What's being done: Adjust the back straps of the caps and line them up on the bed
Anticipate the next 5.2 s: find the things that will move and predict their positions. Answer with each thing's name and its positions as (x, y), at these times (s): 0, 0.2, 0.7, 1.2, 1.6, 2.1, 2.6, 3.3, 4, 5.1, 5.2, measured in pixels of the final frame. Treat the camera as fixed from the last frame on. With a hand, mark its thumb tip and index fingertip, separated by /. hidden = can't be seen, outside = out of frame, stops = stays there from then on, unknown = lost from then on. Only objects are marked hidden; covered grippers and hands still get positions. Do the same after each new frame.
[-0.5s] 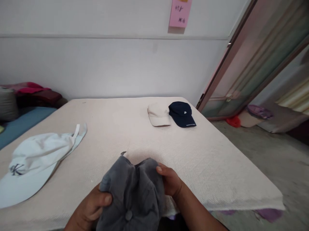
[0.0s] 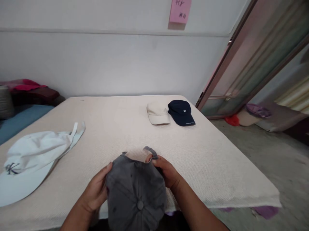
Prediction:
gray baseball cap: (136, 192) (132, 195) (133, 198) (136, 206) (136, 208) (135, 208) (136, 211) (136, 213) stops
left hand: (115, 167)/(120, 167) (112, 168)/(115, 160) (124, 169)/(125, 167) (126, 171)/(128, 168) stops
right hand: (153, 160)/(148, 162) (152, 152)/(144, 161) (154, 150)/(152, 147) (147, 154)/(143, 156) (137, 163)/(137, 166) (136, 168)/(136, 169) (133, 170)/(133, 173) (132, 170)/(133, 175) stops

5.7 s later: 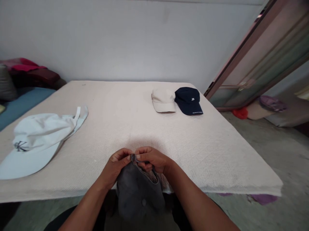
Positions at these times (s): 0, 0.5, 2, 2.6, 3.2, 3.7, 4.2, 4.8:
left hand: (132, 156)/(132, 154) (132, 155)/(131, 154) (133, 158)/(131, 158) (134, 156)/(131, 160) (133, 157)/(131, 160) (137, 157)/(134, 156) (136, 157)/(136, 160) (135, 159)/(133, 162)
right hand: (136, 157)/(139, 159) (136, 155)/(137, 156) (135, 158)/(135, 154) (135, 158)/(135, 155) (136, 156)/(134, 154) (137, 156)/(135, 153) (139, 156)/(133, 154) (136, 161)/(132, 157)

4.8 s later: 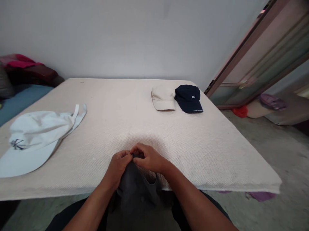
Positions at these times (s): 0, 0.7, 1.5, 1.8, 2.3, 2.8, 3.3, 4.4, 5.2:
gray baseball cap: (138, 189) (138, 188) (139, 189) (139, 190) (140, 189) (139, 191) (140, 193) (144, 196) (145, 196)
left hand: (134, 157)/(132, 160) (133, 157)/(130, 160) (135, 158)/(133, 161) (136, 160)/(137, 160) (137, 159)/(138, 158) (138, 161)/(138, 159) (140, 165)/(139, 165) (149, 171)/(149, 170) (149, 172)/(149, 170)
right hand: (135, 159)/(131, 155) (134, 159)/(133, 156) (138, 159)/(137, 158) (139, 156)/(139, 156) (139, 153)/(139, 153) (140, 152)/(141, 150) (146, 152)/(146, 148) (150, 170)/(146, 166) (148, 167)/(149, 166)

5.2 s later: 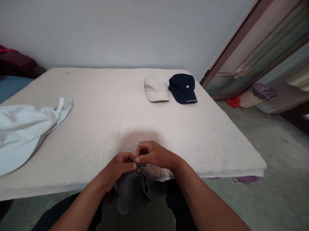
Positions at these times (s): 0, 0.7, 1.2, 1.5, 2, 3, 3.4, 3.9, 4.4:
left hand: (139, 166)/(139, 164) (136, 161)/(136, 159) (137, 163)/(134, 161) (138, 164)/(135, 163) (140, 165)/(137, 164) (140, 165)/(137, 163) (140, 164)/(138, 163) (139, 163)/(136, 161) (138, 161)/(133, 160)
right hand: (137, 161)/(138, 159) (137, 152)/(137, 152) (139, 161)/(141, 162) (140, 163)/(142, 163) (142, 163)/(143, 163) (140, 161)/(143, 162) (141, 161)/(143, 162) (138, 158)/(141, 160) (138, 158)/(140, 158)

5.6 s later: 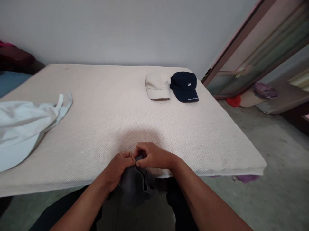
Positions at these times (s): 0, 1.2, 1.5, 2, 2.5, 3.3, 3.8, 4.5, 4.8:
left hand: (136, 163)/(133, 163) (135, 158)/(133, 157) (135, 159)/(132, 156) (134, 158)/(132, 155) (133, 157)/(130, 156) (134, 155)/(130, 156) (135, 156)/(133, 155) (134, 153)/(132, 154) (134, 153)/(132, 154)
right hand: (140, 164)/(136, 158) (137, 156)/(137, 154) (137, 155)/(137, 154) (136, 159)/(134, 154) (137, 160)/(132, 154) (138, 158)/(132, 154) (137, 157)/(130, 153) (139, 148)/(130, 151) (137, 150)/(132, 150)

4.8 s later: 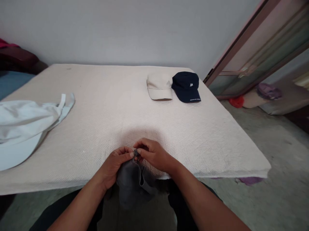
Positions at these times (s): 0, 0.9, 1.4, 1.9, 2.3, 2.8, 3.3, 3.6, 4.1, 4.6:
left hand: (135, 153)/(134, 154) (139, 159)/(135, 159) (138, 159)/(134, 159) (138, 160)/(135, 158) (138, 159)/(134, 158) (137, 158)/(135, 158) (135, 161)/(132, 162) (134, 163)/(133, 163) (134, 164)/(135, 163) (130, 165)/(126, 165)
right hand: (138, 150)/(133, 150) (140, 158)/(141, 158) (139, 158)/(141, 158) (139, 157)/(140, 157) (138, 157)/(140, 157) (139, 157)/(140, 157) (139, 159)/(139, 159) (139, 163)/(132, 160) (141, 168)/(136, 161) (141, 168)/(138, 161)

